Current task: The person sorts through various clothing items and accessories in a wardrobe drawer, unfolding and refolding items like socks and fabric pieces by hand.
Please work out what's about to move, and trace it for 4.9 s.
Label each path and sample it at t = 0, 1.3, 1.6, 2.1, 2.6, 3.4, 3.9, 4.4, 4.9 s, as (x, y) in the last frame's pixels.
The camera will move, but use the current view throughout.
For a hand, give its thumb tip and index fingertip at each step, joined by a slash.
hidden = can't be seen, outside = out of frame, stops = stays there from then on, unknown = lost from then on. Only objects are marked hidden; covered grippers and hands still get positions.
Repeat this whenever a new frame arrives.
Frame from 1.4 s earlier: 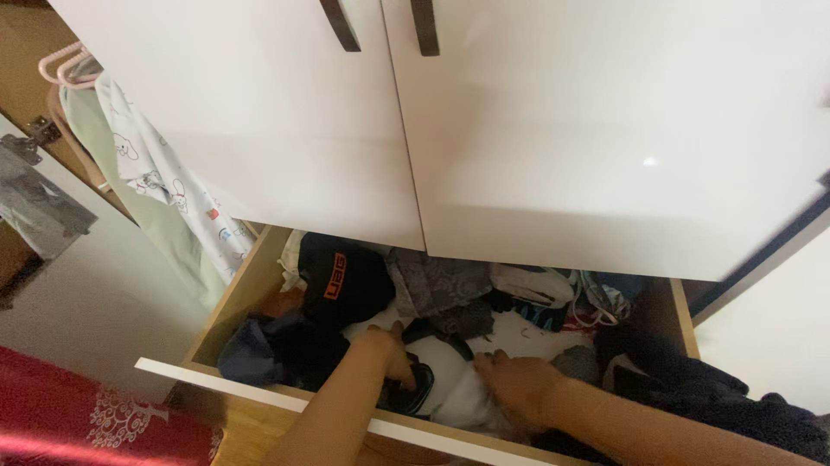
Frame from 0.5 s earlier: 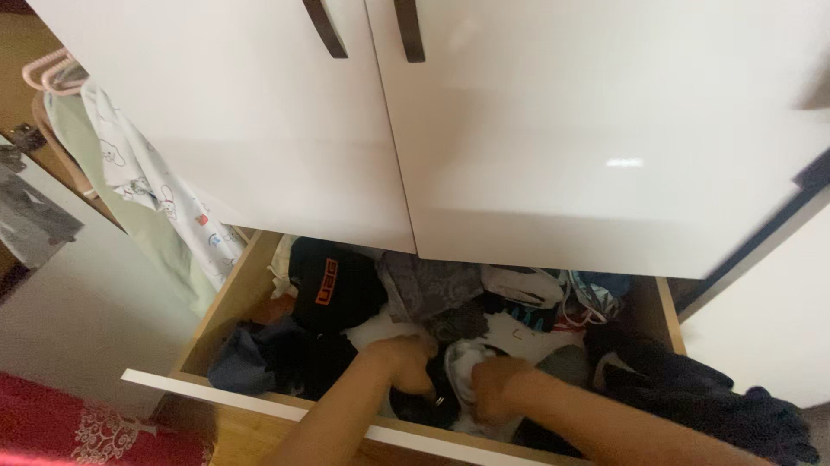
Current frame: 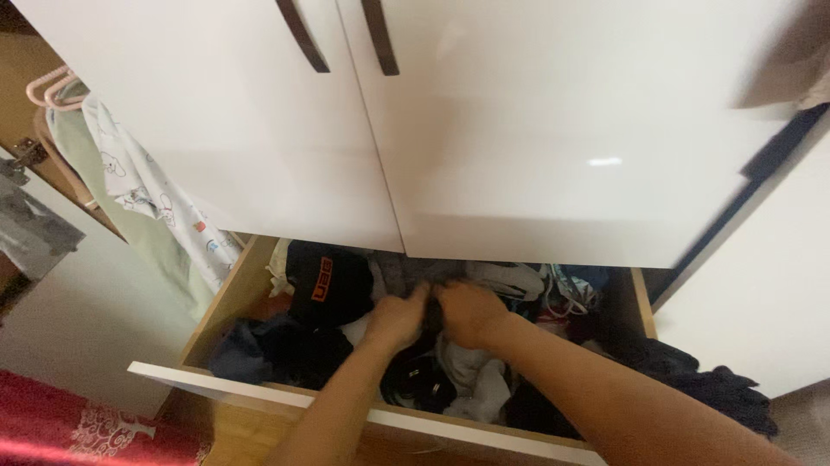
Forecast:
black pouch with orange UAG logo: (329, 285) (324, 273) (326, 268) (319, 286) stops
navy blue sock: (249, 349) (249, 349) (249, 349) (253, 329) (217, 299) (220, 285) (242, 246) (293, 241) (425, 247)
black sock: hidden hidden hidden hidden hidden (258, 355) (250, 359) (271, 357) (301, 387)
left hand: (427, 306)/(424, 290) (324, 259)/(311, 256) (312, 265)/(294, 263) (265, 338)/(260, 318) (204, 285)/(212, 282) (246, 277)/(268, 272) (257, 331)/(274, 311) (292, 327)/(307, 310) (317, 391)/(304, 357)
right hand: (447, 320)/(439, 295) (366, 335)/(357, 331) (367, 345)/(361, 347) (327, 339)/(347, 319) (340, 304)/(366, 292) (295, 318)/(293, 303) (296, 247)/(310, 247) (316, 240)/(329, 240) (369, 251)/(378, 253)

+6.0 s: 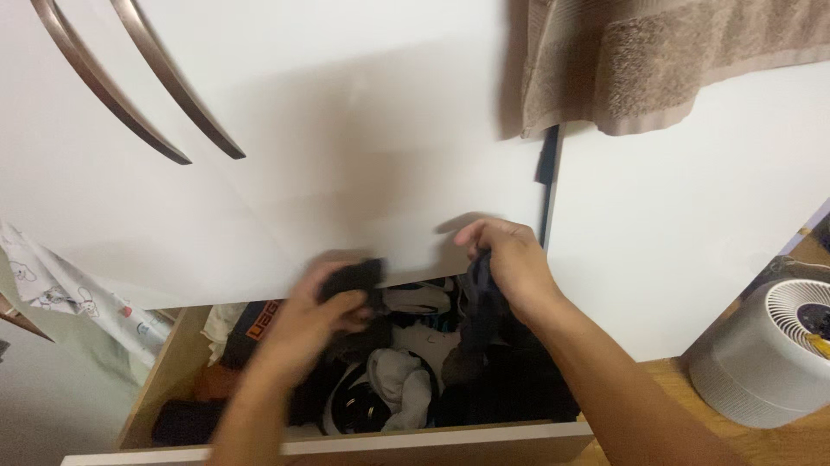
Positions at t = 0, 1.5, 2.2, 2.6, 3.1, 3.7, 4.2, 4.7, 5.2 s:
navy blue sock: (481, 300) (506, 295) (533, 305) (528, 289) (521, 283) (503, 326) (487, 310) (495, 315) (506, 321)
black sock: (353, 285) (430, 268) (394, 277) (427, 304) hidden hidden hidden (433, 303) (470, 274)
left hand: (358, 297)/(356, 274) (407, 275)/(412, 274) (285, 320)/(294, 296) (414, 293)/(426, 291) (479, 299)/(486, 302) (455, 325)/(454, 318) (450, 339)/(444, 340) (409, 275)/(406, 266) (435, 323)/(438, 340)
right hand: (482, 239)/(458, 247) (480, 229)/(482, 248) (501, 223)/(499, 236) (530, 236)/(505, 213) (546, 258)/(516, 233) (573, 319)/(565, 306) (516, 309)/(518, 304) (466, 264)/(460, 303) (513, 209)/(496, 227)

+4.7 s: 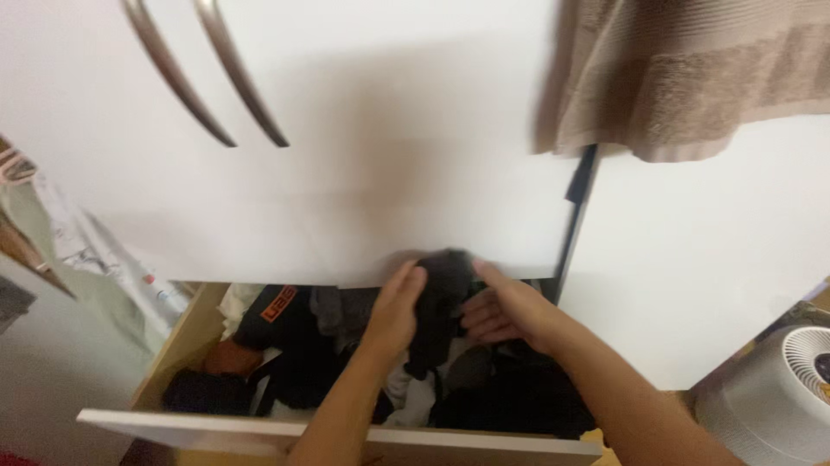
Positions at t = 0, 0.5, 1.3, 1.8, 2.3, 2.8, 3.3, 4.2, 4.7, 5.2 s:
black sock: (440, 300) (481, 275) (448, 293) (427, 286) (418, 291) (417, 288) (463, 288) (428, 277) (421, 267) (446, 266)
black sock: hidden hidden hidden (538, 355) (519, 330) (526, 288) (514, 314) (530, 330) hidden hidden
charcoal black sock: hidden hidden hidden hidden hidden (548, 375) (548, 375) (548, 375) (532, 319) (493, 313)
left hand: (419, 271)/(416, 262) (441, 321)/(442, 337) (453, 278)/(455, 285) (415, 258)/(406, 250) (397, 261)/(410, 238) (398, 267)/(414, 246) (485, 311)/(473, 295) (407, 268)/(417, 231) (406, 259)/(426, 243) (455, 280)/(453, 292)
right hand: (476, 265)/(466, 303) (529, 217)/(510, 232) (486, 297)/(477, 289) (541, 361)/(546, 351) (541, 330)/(534, 327) (531, 274)/(514, 285) (525, 330)/(486, 295) (547, 318)/(550, 300) (520, 294)/(503, 296) (532, 315)/(511, 297)

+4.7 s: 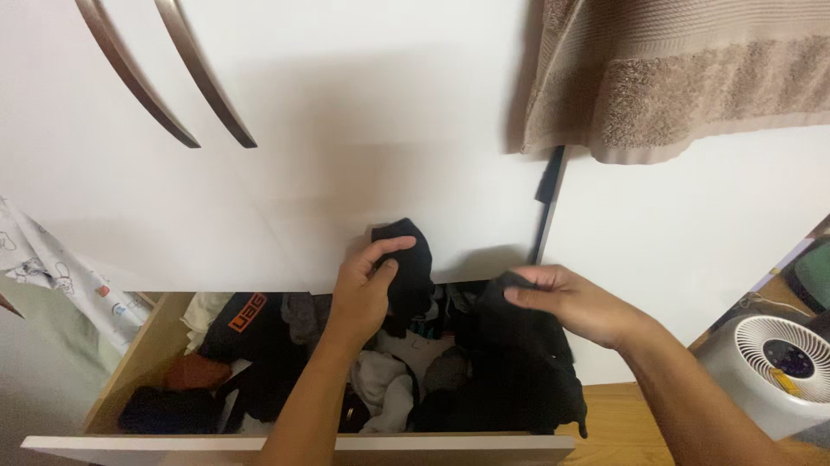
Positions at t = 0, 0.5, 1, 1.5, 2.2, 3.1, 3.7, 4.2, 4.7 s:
black sock: (407, 272) (433, 271) (407, 275) (398, 272) (415, 283) (417, 271) (452, 282) (434, 282) (482, 287)
charcoal black sock: (519, 321) (481, 316) (517, 256) (499, 239) (499, 320) hidden hidden hidden hidden
black sock: hidden hidden hidden (532, 376) (531, 372) (478, 313) (461, 292) (440, 290) (484, 291)
left hand: (392, 265)/(413, 248) (442, 284)/(440, 297) (381, 258)/(404, 244) (372, 255)/(382, 226) (399, 261)/(409, 237) (396, 258)/(419, 239) (447, 276)/(450, 259) (419, 251)/(398, 208) (474, 360)/(481, 364)
right hand: (506, 297)/(489, 299) (519, 317)/(498, 300) (545, 212)/(530, 224) (540, 223)/(522, 237) (552, 394)/(556, 366) (517, 297)/(485, 267) (467, 243)/(476, 267) (442, 249)/(430, 246) (505, 202)/(488, 197)

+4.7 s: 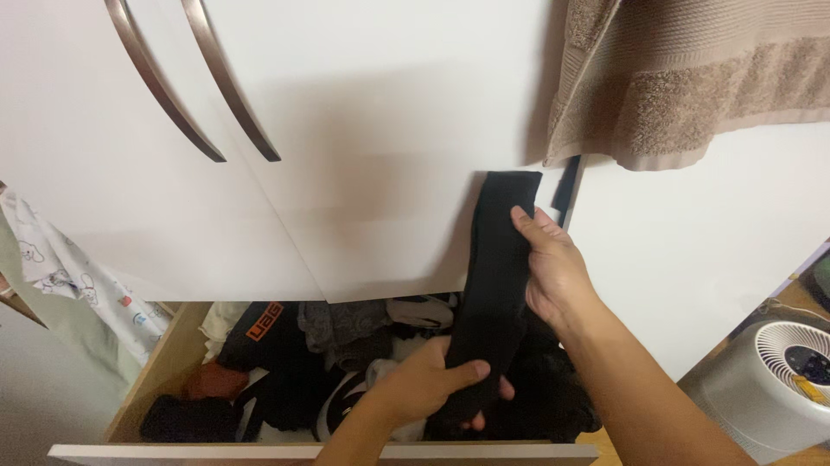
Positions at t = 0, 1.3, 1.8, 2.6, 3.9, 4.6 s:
black sock: (494, 291) (440, 291) (438, 295) (437, 311) (432, 318) (448, 303)
black sock: (498, 295) (447, 295) (446, 299) (441, 314) (435, 321) (451, 305)
left hand: (487, 364)/(494, 368) (423, 279)/(430, 306) (431, 293)/(443, 294) (409, 285)/(438, 286) (396, 268)/(429, 292) (458, 328)/(441, 285)
right hand: (517, 208)/(499, 202) (447, 290)/(453, 310) (447, 307)/(455, 316) (471, 290)/(481, 306) (447, 282)/(427, 303) (458, 279)/(451, 300)

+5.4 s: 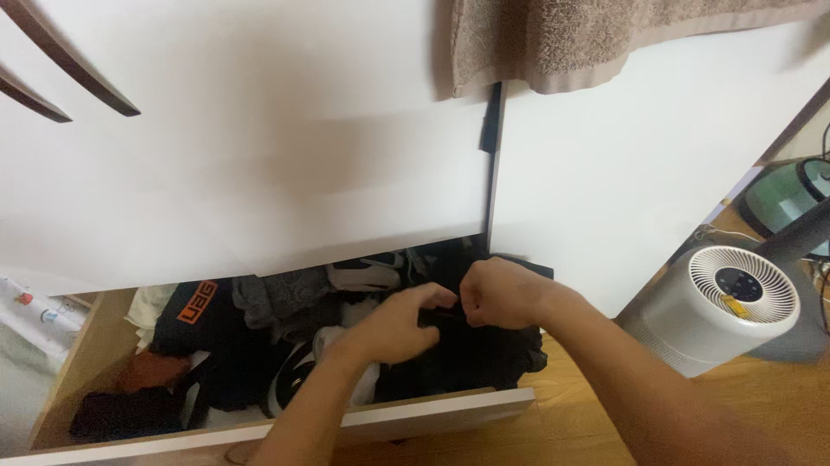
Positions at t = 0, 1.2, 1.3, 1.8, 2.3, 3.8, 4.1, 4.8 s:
dark gray sock: hidden (414, 273) (405, 268) (447, 287) hidden hidden hidden hidden
bunch of black socks: (508, 291) (508, 254) (508, 254) (530, 289) (513, 250) (516, 282) (511, 303) (541, 228)
left hand: (435, 334)/(453, 300) (403, 247)/(410, 238) (390, 233)/(407, 230) (424, 267)/(438, 253) (462, 348)/(462, 354) (467, 299)/(464, 297) (480, 332)/(467, 312) (468, 301)/(467, 299)
right hand: (473, 322)/(476, 316) (499, 225)/(488, 230) (502, 223)/(491, 232) (489, 241)/(479, 255) (508, 218)/(492, 234) (507, 270)/(507, 258) (516, 314)/(511, 298) (532, 192)/(519, 190)

